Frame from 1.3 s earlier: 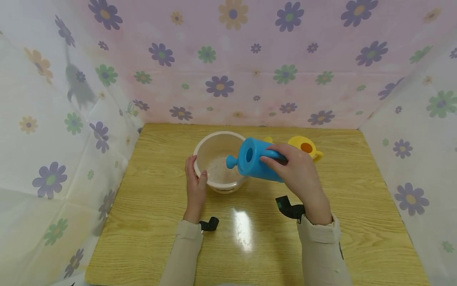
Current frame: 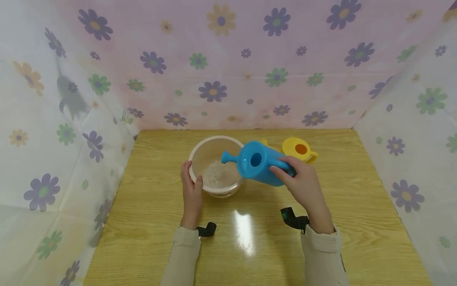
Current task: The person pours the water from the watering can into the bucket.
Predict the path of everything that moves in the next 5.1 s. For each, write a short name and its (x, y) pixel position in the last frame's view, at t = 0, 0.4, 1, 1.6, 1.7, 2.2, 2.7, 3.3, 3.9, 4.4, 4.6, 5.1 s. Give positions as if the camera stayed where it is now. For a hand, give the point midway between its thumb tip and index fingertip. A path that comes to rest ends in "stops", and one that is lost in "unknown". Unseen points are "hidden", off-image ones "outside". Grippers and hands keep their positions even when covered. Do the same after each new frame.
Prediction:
blue watering can: (260, 164) (265, 162) (267, 164) (269, 164) (269, 165) (274, 170) (285, 179) (293, 189) (295, 195) stops
right hand: (279, 168) (284, 170) (289, 169) (295, 171) (295, 172) (303, 179) (313, 186) (321, 196) (325, 197) (322, 198) stops

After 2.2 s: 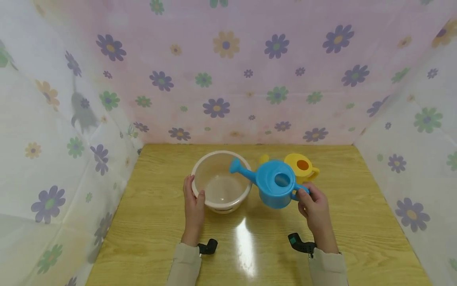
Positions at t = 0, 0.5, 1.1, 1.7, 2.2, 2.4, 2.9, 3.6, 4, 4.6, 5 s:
blue watering can: (276, 184) (286, 193) (295, 203) (297, 210) (295, 211) (293, 212) (295, 212) (300, 210) stops
right hand: (304, 193) (315, 199) (323, 210) (328, 212) (325, 213) (322, 213) (322, 213) (327, 211) (327, 208) (333, 199) (334, 181)

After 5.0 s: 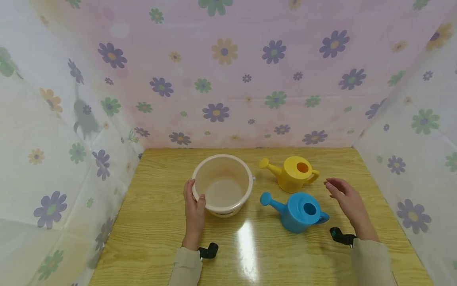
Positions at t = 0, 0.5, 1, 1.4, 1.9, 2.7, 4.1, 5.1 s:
yellow watering can: (295, 173) (295, 173) (295, 173) (295, 174) (297, 177) (309, 173) (275, 195) (267, 217)
right hand: (333, 184) (330, 172) (324, 169) (315, 174) (315, 186) (327, 187) (303, 212) (291, 229)

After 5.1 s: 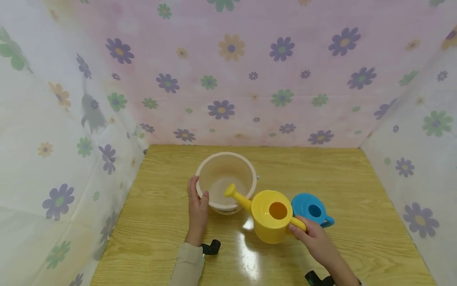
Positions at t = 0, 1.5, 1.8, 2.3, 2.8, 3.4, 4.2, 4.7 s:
yellow watering can: (271, 216) (287, 185) (288, 177) (288, 170) (285, 167) (285, 164) stops
right hand: (295, 229) (317, 189) (319, 179) (316, 166) (305, 158) (305, 156) (305, 153) (302, 153)

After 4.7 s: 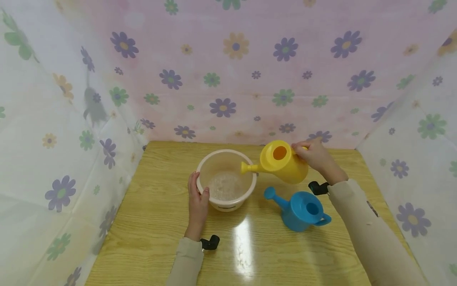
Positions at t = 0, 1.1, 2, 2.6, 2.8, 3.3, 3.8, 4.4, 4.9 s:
yellow watering can: (283, 161) (282, 161) (277, 173) (278, 179) (280, 177) (281, 171) (279, 165) stops
right hand: (303, 152) (299, 152) (297, 172) (297, 176) (298, 171) (300, 164) (299, 162) (291, 159) (293, 160)

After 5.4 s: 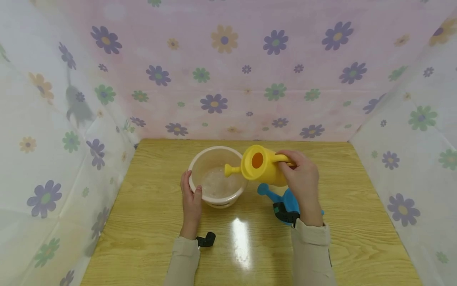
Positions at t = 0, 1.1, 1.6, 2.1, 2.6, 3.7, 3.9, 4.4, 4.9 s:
yellow watering can: (264, 165) (262, 166) (261, 166) (260, 167) (258, 167) (255, 167) stops
right hand: (283, 157) (280, 158) (278, 159) (278, 160) (274, 161) (268, 162) stops

